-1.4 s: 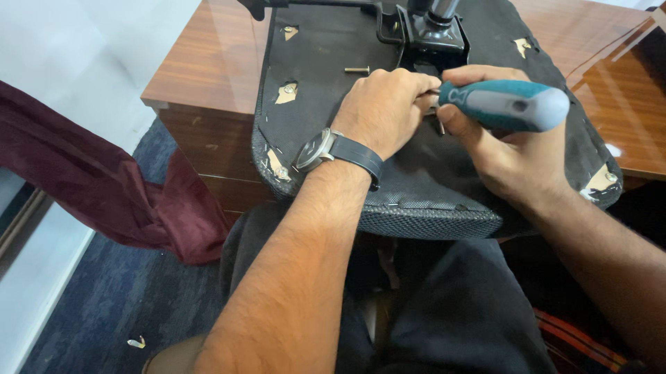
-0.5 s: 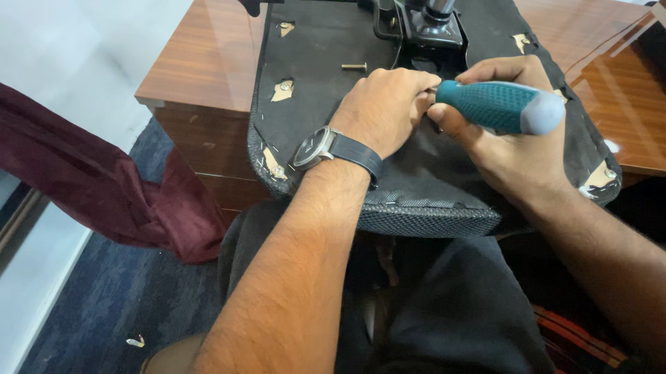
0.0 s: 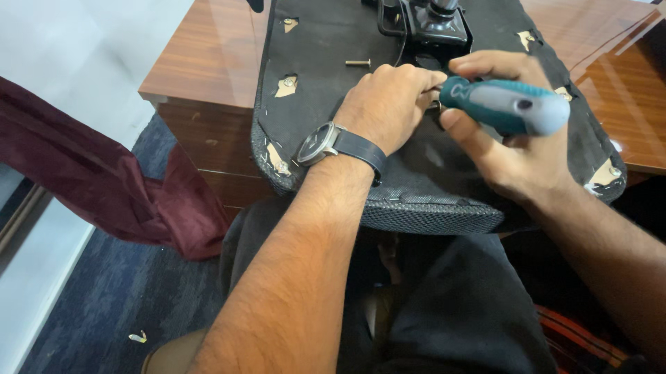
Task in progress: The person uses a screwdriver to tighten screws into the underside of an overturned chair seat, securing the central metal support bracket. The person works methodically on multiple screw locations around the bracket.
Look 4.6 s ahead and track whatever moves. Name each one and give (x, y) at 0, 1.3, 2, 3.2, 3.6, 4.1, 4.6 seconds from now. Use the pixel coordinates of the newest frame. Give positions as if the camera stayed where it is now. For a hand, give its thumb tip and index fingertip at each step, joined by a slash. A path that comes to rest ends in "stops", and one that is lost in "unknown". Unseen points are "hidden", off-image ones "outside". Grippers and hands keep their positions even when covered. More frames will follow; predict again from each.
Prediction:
left hand: (436, 90)/(450, 81) (428, 93)/(434, 85) (427, 95)/(443, 84) (433, 94)/(434, 85) (430, 93)/(441, 80) (432, 94)/(447, 83) (440, 98)/(445, 76)
right hand: (449, 123)/(471, 73) (447, 122)/(456, 82) (448, 128)/(463, 78) (446, 120)/(455, 76) (448, 119)/(460, 75) (452, 115)/(464, 75) (441, 106)/(460, 64)

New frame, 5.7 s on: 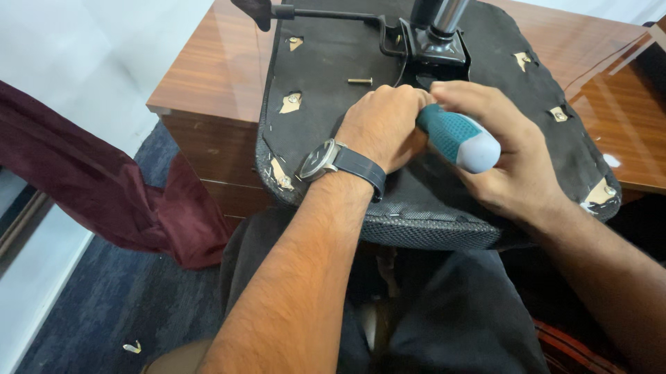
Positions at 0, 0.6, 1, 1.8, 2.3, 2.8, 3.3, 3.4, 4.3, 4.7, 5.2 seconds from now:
teal and gray screwdriver: (451, 134) (471, 132) (489, 134) (497, 113) (500, 114) (500, 121) (488, 121) (486, 115) (498, 105) (494, 107) (503, 105)
left hand: (426, 132)/(432, 111) (425, 119)/(427, 111) (425, 123)/(429, 115) (442, 104)/(441, 74) (434, 112)/(444, 102) (436, 112)/(445, 102) (437, 108)/(448, 95) (435, 110)/(444, 98) (433, 111)/(446, 98) (431, 113)/(444, 93) (432, 115)/(441, 103)
right hand: (444, 149)/(445, 97) (443, 147)/(446, 109) (441, 141)/(462, 95) (448, 122)/(473, 89) (448, 120)/(476, 89) (443, 123)/(477, 93) (446, 135)/(466, 92) (457, 138)/(466, 101) (457, 128)/(472, 94) (457, 134)/(465, 98) (453, 120)/(468, 87)

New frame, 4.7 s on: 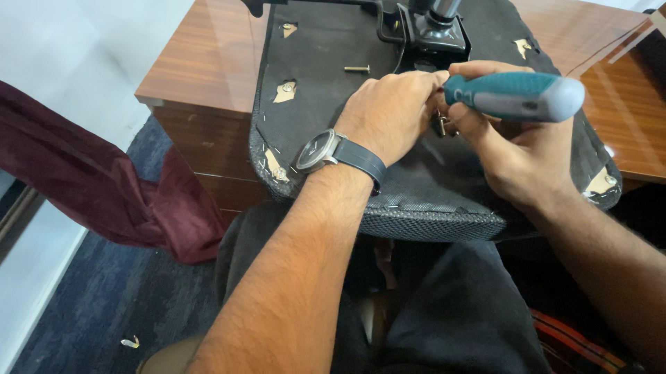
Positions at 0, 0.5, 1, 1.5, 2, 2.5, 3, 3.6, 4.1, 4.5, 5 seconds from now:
teal and gray screwdriver: (499, 95) (509, 92) (495, 104) (496, 110) (491, 100) (520, 90) (514, 77) (482, 118) (471, 107) (476, 119) (484, 118)
left hand: (432, 101)/(446, 80) (433, 104)/(442, 91) (436, 99)/(448, 90) (447, 94)/(457, 72) (467, 100)/(483, 80) (472, 98)/(468, 84) (451, 109)/(461, 95) (445, 109)/(451, 103) (443, 112)/(452, 101) (443, 116)/(445, 109) (449, 135)/(458, 105)
right hand: (461, 123)/(469, 85) (456, 108)/(472, 73) (444, 115)/(479, 82) (459, 123)/(479, 78) (469, 107)/(498, 69) (480, 104)/(492, 81) (474, 107)/(487, 77) (449, 129)/(462, 92) (444, 132)/(465, 85) (440, 134)/(459, 88) (440, 128)/(470, 84)

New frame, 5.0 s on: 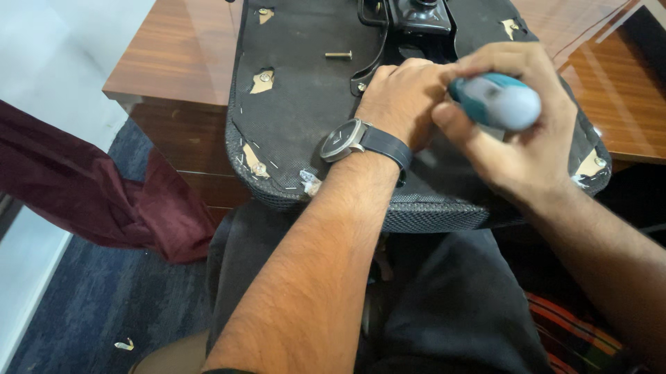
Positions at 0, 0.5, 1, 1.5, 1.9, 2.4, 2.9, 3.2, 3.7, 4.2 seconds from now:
teal and gray screwdriver: (486, 99) (489, 95) (497, 103) (508, 112) (507, 123) (496, 124) (495, 134) (539, 125) (515, 65) (492, 57)
left hand: (442, 122)/(450, 91) (449, 97)/(468, 83) (458, 90)/(473, 86) (457, 85)/(471, 79) (458, 98)/(468, 88) (448, 103)/(467, 82) (457, 101)/(474, 83) (479, 81)/(475, 35) (399, 70)/(408, 48) (410, 82)/(407, 84)
right hand: (442, 111)/(470, 65) (456, 116)/(483, 56) (462, 114)/(516, 60) (466, 136)/(498, 82) (466, 142)/(506, 80) (456, 143)/(499, 85) (457, 146)/(502, 83) (485, 129)/(510, 78) (474, 66)/(473, 53) (448, 83)/(460, 47)

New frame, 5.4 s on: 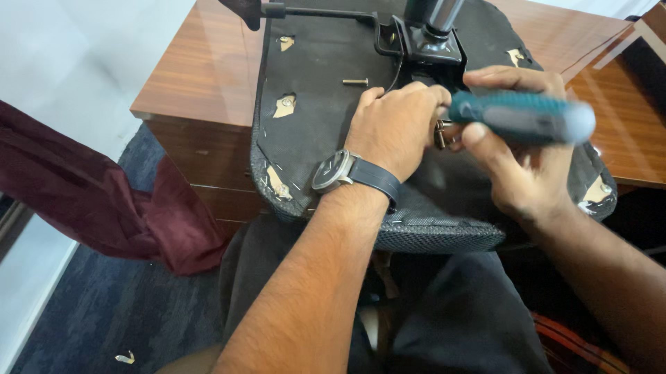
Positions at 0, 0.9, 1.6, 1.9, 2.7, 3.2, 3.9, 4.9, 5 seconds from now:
teal and gray screwdriver: (505, 114) (503, 106) (509, 115) (509, 115) (509, 110) (512, 110) (497, 128) (493, 65) (493, 61)
left hand: (432, 120)/(446, 106) (436, 108)/(442, 112) (439, 116)/(458, 106) (447, 113)/(456, 110) (447, 115)/(458, 99) (455, 109)/(460, 98) (457, 112)/(451, 77) (429, 99)/(440, 87) (428, 101)/(440, 86)
right hand: (470, 125)/(497, 82) (489, 134)/(514, 81) (473, 122)/(519, 74) (467, 118)/(518, 76) (463, 119)/(510, 79) (474, 127)/(503, 81) (456, 138)/(513, 92) (444, 104)/(461, 64) (445, 101)/(456, 66)

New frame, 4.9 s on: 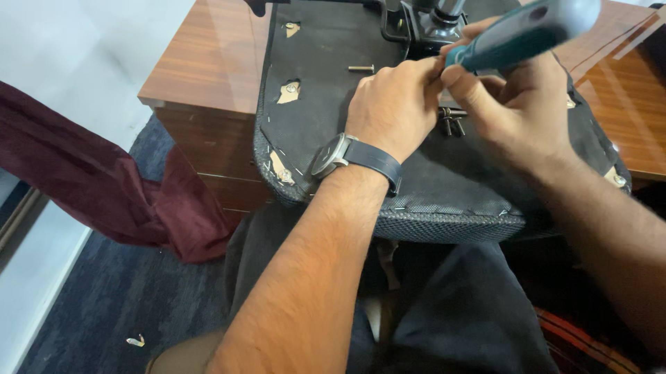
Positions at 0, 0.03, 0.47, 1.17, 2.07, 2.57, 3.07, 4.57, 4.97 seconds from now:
teal and gray screwdriver: (504, 39) (504, 35) (511, 85) (465, 51) (474, 31) (466, 34) (461, 43) (456, 51) (464, 48)
left hand: (436, 80)/(448, 68) (435, 82)/(447, 67) (453, 56)/(464, 38) (424, 49)/(425, 5) (432, 53)/(432, 26) (430, 72)/(426, 28) (435, 50)/outside (434, 65)/(444, 7) (431, 62)/(447, 19)
right hand: (452, 81)/(470, 39) (453, 79)/(465, 42) (460, 84)/(482, 41) (429, 68)/(446, 18) (428, 35)/(446, 12) (439, 52)/(470, 5) (434, 63)/(464, 22) (437, 77)/(469, 9) (436, 63)/(475, 4)

